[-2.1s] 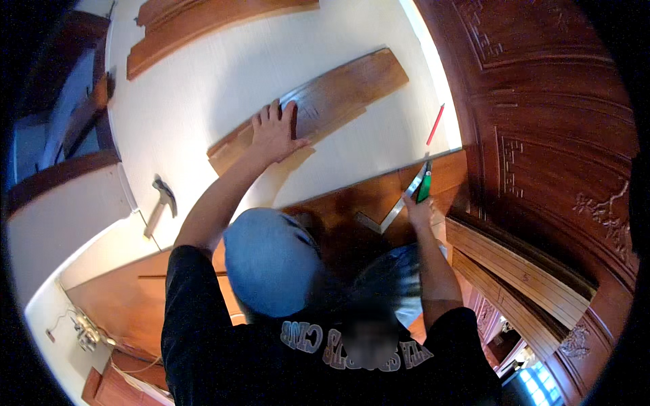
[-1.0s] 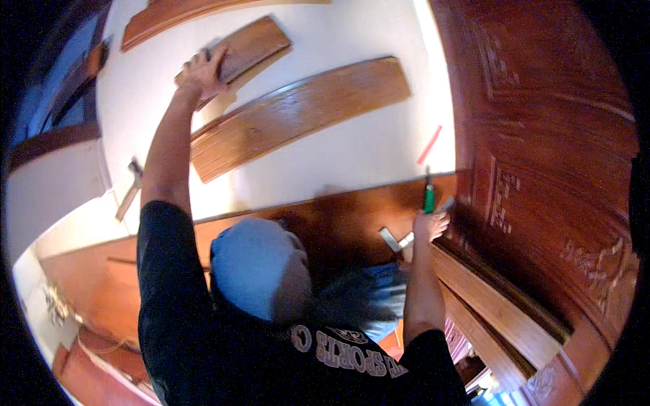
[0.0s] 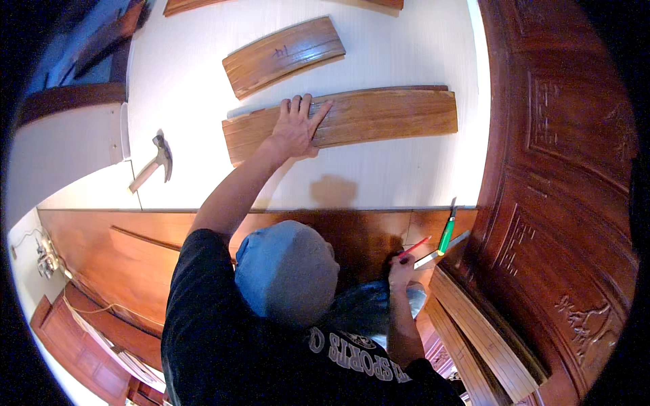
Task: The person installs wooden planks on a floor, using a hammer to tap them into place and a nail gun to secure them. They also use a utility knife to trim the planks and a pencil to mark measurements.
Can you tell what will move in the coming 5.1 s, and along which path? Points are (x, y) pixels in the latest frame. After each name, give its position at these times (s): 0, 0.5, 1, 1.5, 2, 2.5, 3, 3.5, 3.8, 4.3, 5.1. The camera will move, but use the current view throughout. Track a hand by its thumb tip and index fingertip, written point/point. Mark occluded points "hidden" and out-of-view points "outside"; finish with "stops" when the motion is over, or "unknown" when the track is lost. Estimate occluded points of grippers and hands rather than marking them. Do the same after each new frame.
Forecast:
long wooden plank marked 13: (340, 120) (336, 140) (340, 144) (337, 127) (286, 49) (289, 40) stops
long glossy reddish-brown plank: hidden hidden hidden hidden (338, 131) (356, 125) (378, 155) (398, 185) (404, 177) (415, 179) (442, 180)
red pencil: (413, 248) (415, 243) (416, 241) (410, 245) (396, 237) (417, 267) (409, 317) (384, 320) (379, 306) hidden hidden
metal try square: (429, 258) (429, 258) (429, 258) (429, 258) (433, 261) (440, 301) (433, 328) (405, 323) (402, 307) hidden hidden
green utility knife: (447, 230) (447, 230) (447, 230) (447, 230) (447, 230) (447, 230) (447, 230) (447, 230) (447, 230) (453, 218) (466, 232)
left hand: (313, 150)/(329, 101) (315, 143)/(324, 152) (320, 159)/(325, 142) (308, 160)/(317, 108) (251, 91)/(256, 42) (312, 159)/(321, 114) (328, 182)/(343, 144) (358, 200)/(375, 167) (366, 191)/(381, 161) (370, 193)/(388, 169) (367, 201)/(389, 174)
right hand: (397, 255)/(404, 255) (398, 245)/(403, 251) (399, 250)/(413, 245) (402, 257)/(416, 250) (398, 252)/(405, 243) (416, 280)/(427, 270) (407, 320)/(414, 313) (377, 322)/(380, 315) (365, 322)/(373, 321) (433, 224)/(448, 224) (441, 203)/(458, 196)

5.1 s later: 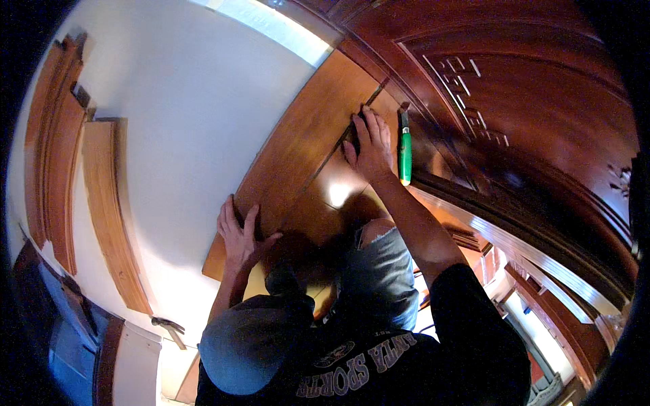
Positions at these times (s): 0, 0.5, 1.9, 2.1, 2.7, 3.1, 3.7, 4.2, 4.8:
long glossy reddish-brown plank: (287, 154) (299, 139) (267, 149) (251, 188) (236, 259) (236, 259) (236, 259) (236, 259) (275, 179)
claw hammer: (172, 331) (172, 331) (172, 331) (172, 331) (172, 331) (172, 331) (170, 343) (163, 258) (233, 115)
left hand: (276, 233)/(255, 202) (266, 230)/(248, 198) (259, 201)/(246, 180) (268, 189)/(255, 170) (223, 296)/(213, 294) (177, 305)/(172, 306) (175, 352)/(161, 350) (185, 299)/(177, 287) (232, 268)/(227, 269)
right hand: (348, 141)/(356, 113) (343, 145)/(348, 117) (347, 139)/(350, 115) (353, 132)/(355, 109) (357, 87)/(357, 65) (355, 119)/(347, 99) (251, 248)/(227, 232) (191, 226)/(175, 216) (251, 78)/(253, 68)

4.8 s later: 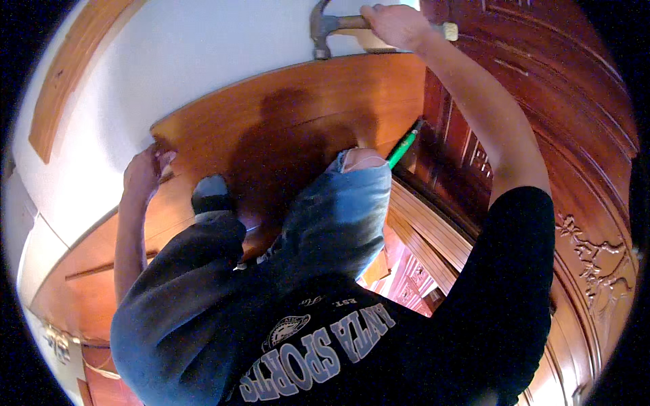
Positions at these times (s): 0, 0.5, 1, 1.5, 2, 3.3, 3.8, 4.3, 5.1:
long glossy reddish-brown plank: (284, 96) (288, 95) (298, 105) (300, 89) (313, 87) (322, 87) (329, 90) (329, 86) (327, 94)
claw hammer: (355, 22) (356, 18) (98, 197) (120, 195) (135, 183) (132, 185) (142, 185) (110, 175) (109, 168)
left hand: (173, 153)/(162, 153) (168, 154)/(156, 151) (77, 158)/(88, 165) (120, 174)/(122, 180) (139, 169)/(134, 169) (137, 174)/(133, 178) (145, 175)/(141, 176) (117, 161)/(102, 151) (191, 134)/(181, 106)
right hand: (377, 18)/(379, 15) (363, 29)/(364, 21) (300, 97)/(309, 72) (350, 107)/(364, 83) (351, 110)/(363, 86) (350, 109)/(362, 85) (352, 111)/(363, 87) stops

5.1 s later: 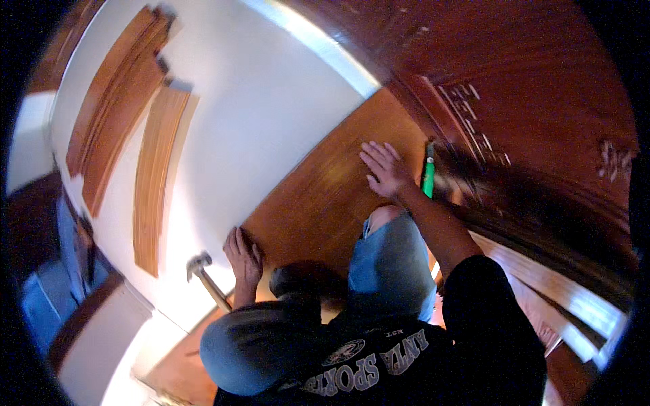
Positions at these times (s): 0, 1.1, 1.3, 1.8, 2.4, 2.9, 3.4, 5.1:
long glossy reddish-brown plank: (320, 178) (320, 178) (305, 189) (313, 184) (307, 182) (306, 183) (305, 191) (292, 164)
left hand: (254, 245)/(238, 228) (267, 281)/(257, 264) (258, 275)/(251, 260) (240, 239)/(237, 233) (240, 239)/(236, 227) (242, 244)/(238, 226) (232, 244)/(230, 227) (231, 242)/(218, 233)
right hand: (371, 175)/(362, 153) (336, 122)/(334, 104) (330, 137)/(332, 130) (323, 136)/(330, 135) (312, 126)/(317, 113) (301, 126)/(311, 101) (319, 133)/(316, 115) (283, 123)/(296, 121)

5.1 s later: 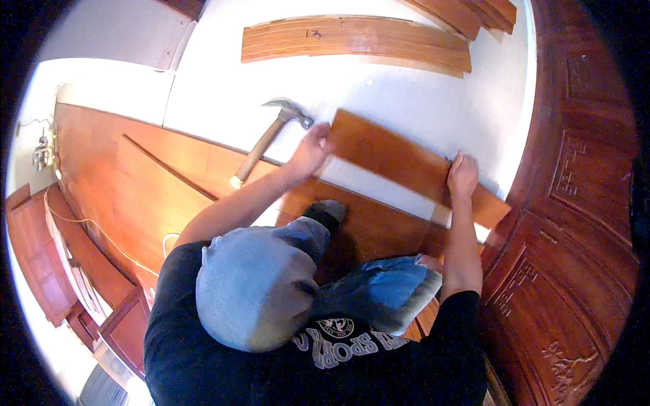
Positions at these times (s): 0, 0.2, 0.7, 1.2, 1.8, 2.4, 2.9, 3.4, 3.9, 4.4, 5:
long wooden plank marked 13: (357, 41) (357, 41) (380, 42) (380, 27) (419, 174) (409, 156) (408, 153) (408, 152) (432, 166) (429, 162) (437, 192)
long glossy reddish-brown plank: (416, 167) (426, 136) (420, 118) (428, 106) stops
claw hammer: (269, 136) (269, 136) (269, 136) (269, 136) (269, 136) (267, 119) (255, 109) stops
left hand: (334, 146)/(328, 125) (334, 114)/(324, 92) (302, 66)/(315, 21) (301, 43)/(313, 25) (378, 135)/(376, 126) (275, 125)/(268, 107) (323, 116)/(315, 104) (314, 112)/(308, 103) (307, 109)/(301, 97) (300, 107)/(297, 96) (320, 133)/(312, 127)
right hand: (462, 155)/(462, 162) (467, 122)/(469, 129) (442, 127)/(444, 129) (430, 219)/(431, 218) (428, 191)/(428, 187) (429, 177)/(429, 174) (427, 171)/(428, 167) (423, 171)/(424, 167) (417, 169)/(418, 165) (411, 168)/(414, 163) (414, 196)/(407, 196)

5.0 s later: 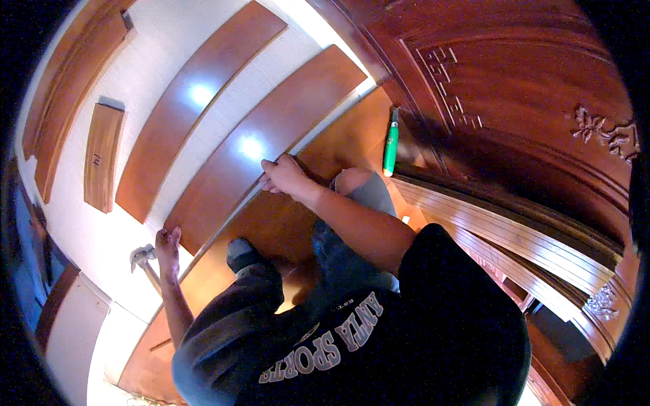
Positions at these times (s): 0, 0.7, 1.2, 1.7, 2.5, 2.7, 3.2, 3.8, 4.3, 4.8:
long wooden plank marked 13: (259, 142) (261, 143) (272, 143) stops
left hand: (177, 228)/(172, 230) (179, 238)/(171, 232) (177, 234)/(169, 227) (174, 241)/(168, 232) (172, 241)/(169, 230) (177, 235)/(167, 230) stops
right hand: (261, 163)/(262, 166) (254, 104)/(261, 95) (253, 122)/(264, 103) (252, 123)/(262, 105) (254, 121)/(265, 103) stops

